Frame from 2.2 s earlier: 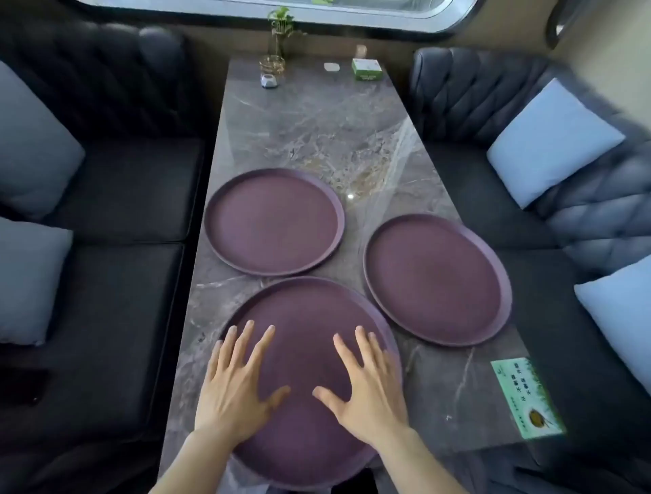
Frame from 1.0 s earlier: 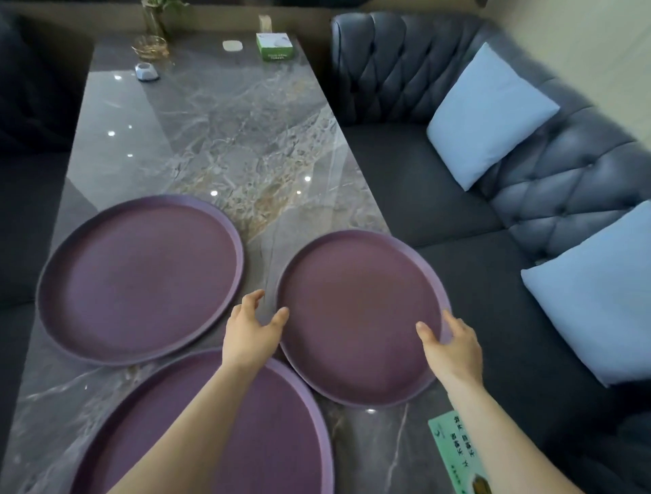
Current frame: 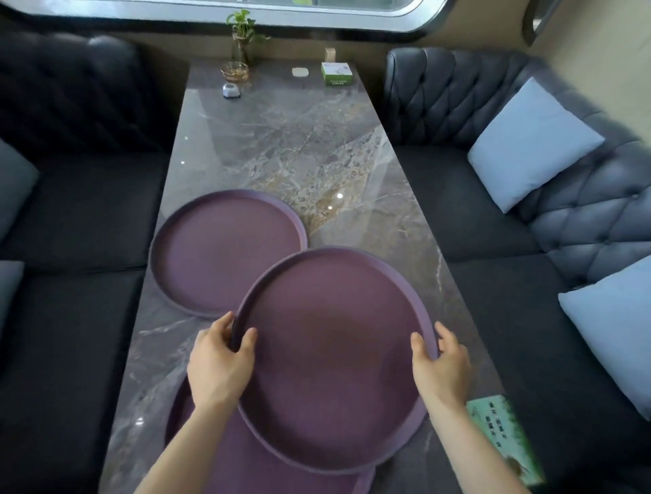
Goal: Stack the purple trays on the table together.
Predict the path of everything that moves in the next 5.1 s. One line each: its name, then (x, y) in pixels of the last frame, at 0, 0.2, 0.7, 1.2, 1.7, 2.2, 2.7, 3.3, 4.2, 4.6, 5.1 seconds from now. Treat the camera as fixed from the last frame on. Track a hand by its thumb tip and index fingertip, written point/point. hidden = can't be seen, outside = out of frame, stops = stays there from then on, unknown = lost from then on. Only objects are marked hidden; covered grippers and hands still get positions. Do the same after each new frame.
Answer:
round purple tray: (334, 359) (296, 401) (284, 417) (289, 418) (315, 399) (321, 399) (321, 399) (321, 399) hidden hidden hidden
round purple tray: (226, 251) (226, 251) (226, 251) (226, 251) (226, 251) (226, 251) (227, 251) (262, 272) (312, 402) (312, 403) (310, 407)
left hand: (252, 330)/(233, 314) (194, 385)/(184, 375) (183, 422)/(164, 397) (168, 430)/(165, 408) (203, 408)/(199, 391) (170, 281)/(152, 291) (165, 243)/(137, 256) (178, 254)/(148, 247) (253, 403)/(210, 376) (254, 421)/(216, 378) (269, 431)/(230, 380)
right hand: (416, 334)/(437, 324) (372, 375)/(392, 357) (353, 403)/(371, 380) (381, 421)/(377, 391) (399, 388)/(394, 363) (329, 265)/(335, 258) (283, 211)/(302, 214) (345, 251)/(350, 257) (405, 424)/(409, 405) (402, 423)/(406, 408) (401, 421)/(413, 401)

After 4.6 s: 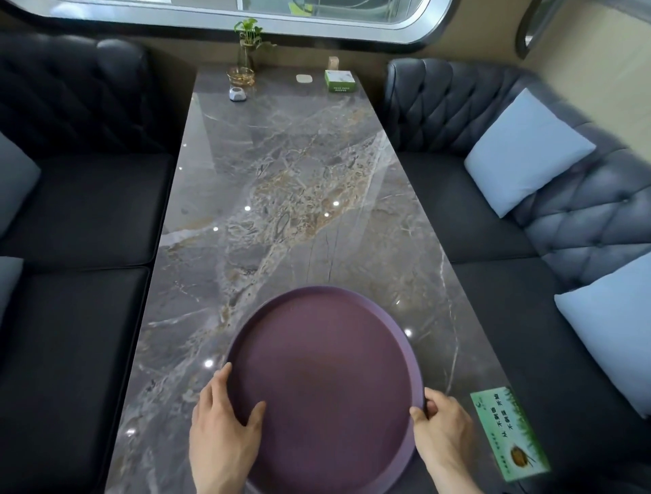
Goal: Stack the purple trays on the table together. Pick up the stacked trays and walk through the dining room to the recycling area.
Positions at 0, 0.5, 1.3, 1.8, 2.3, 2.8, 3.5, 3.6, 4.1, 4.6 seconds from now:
round purple tray: (323, 392) (321, 396) (321, 397) (322, 397) (322, 395) (322, 395) (316, 372) (309, 358) (255, 250) (217, 217)
left hand: (267, 409)/(230, 366) (282, 418)/(243, 368) (282, 417)/(240, 364) (287, 441)/(258, 385) (315, 458)/(288, 374) (263, 393)/(245, 363) (247, 362)/(212, 352) (239, 347)/(202, 337) (22, 169)/(55, 189) outside
right hand: (412, 411)/(415, 397) (411, 410)/(422, 391) (413, 412)/(421, 393) (385, 414)/(412, 369) (330, 452)/(359, 379) (395, 392)/(429, 368) (390, 349)/(413, 341) (388, 331)/(409, 321) (397, 208)/(403, 207) (441, 168)/(422, 152)

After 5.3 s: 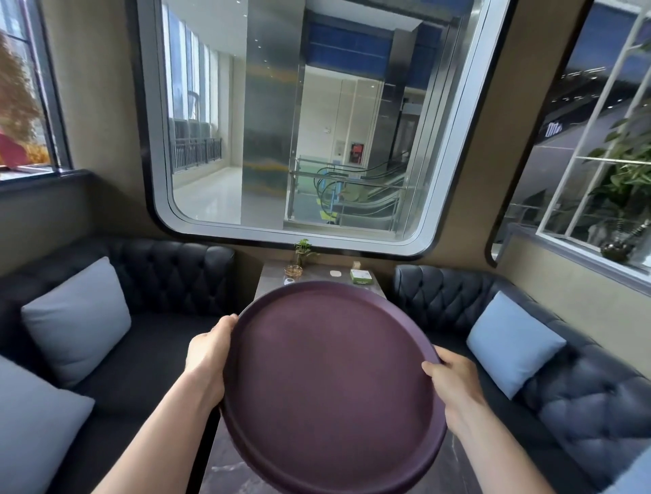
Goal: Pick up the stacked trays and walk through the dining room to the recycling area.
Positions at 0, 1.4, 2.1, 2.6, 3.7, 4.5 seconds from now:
round purple tray: (333, 387) (531, 423) outside hidden hidden hidden
left hand: (241, 321)/(247, 334) (465, 384)/(411, 329) outside unknown
right hand: (426, 373)/(412, 361) (624, 421)/(643, 403) outside unknown

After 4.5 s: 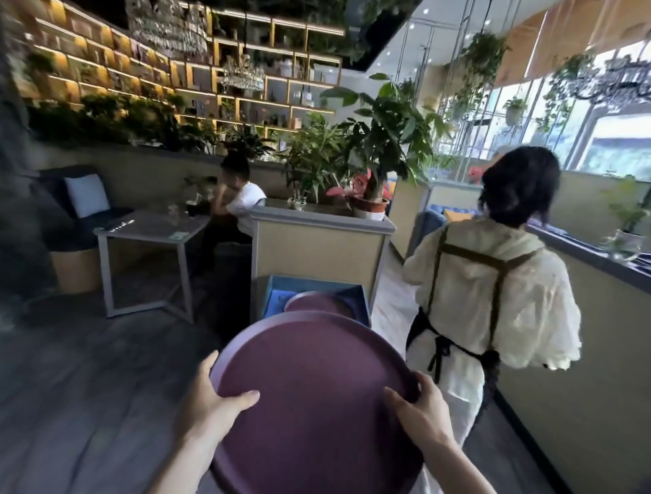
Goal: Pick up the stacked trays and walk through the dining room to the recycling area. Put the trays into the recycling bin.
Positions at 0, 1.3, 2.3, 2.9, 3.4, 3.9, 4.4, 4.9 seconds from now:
round purple tray: (317, 413) (332, 293) (320, 309) stops
left hand: (259, 392)/(216, 348) (312, 288)/(289, 281) (303, 309)/(284, 302) (302, 308)/(284, 301) (302, 309)/(283, 301) (303, 308)/(284, 301) (319, 312)/(306, 294) (319, 313)/(306, 294)
right hand: (383, 393)/(404, 377) (358, 285)/(369, 287) (349, 308)/(356, 308) (346, 308)/(352, 308) (346, 311)/(352, 309) (346, 312)/(353, 309) (341, 311)/(353, 298) (331, 317)/(338, 298)

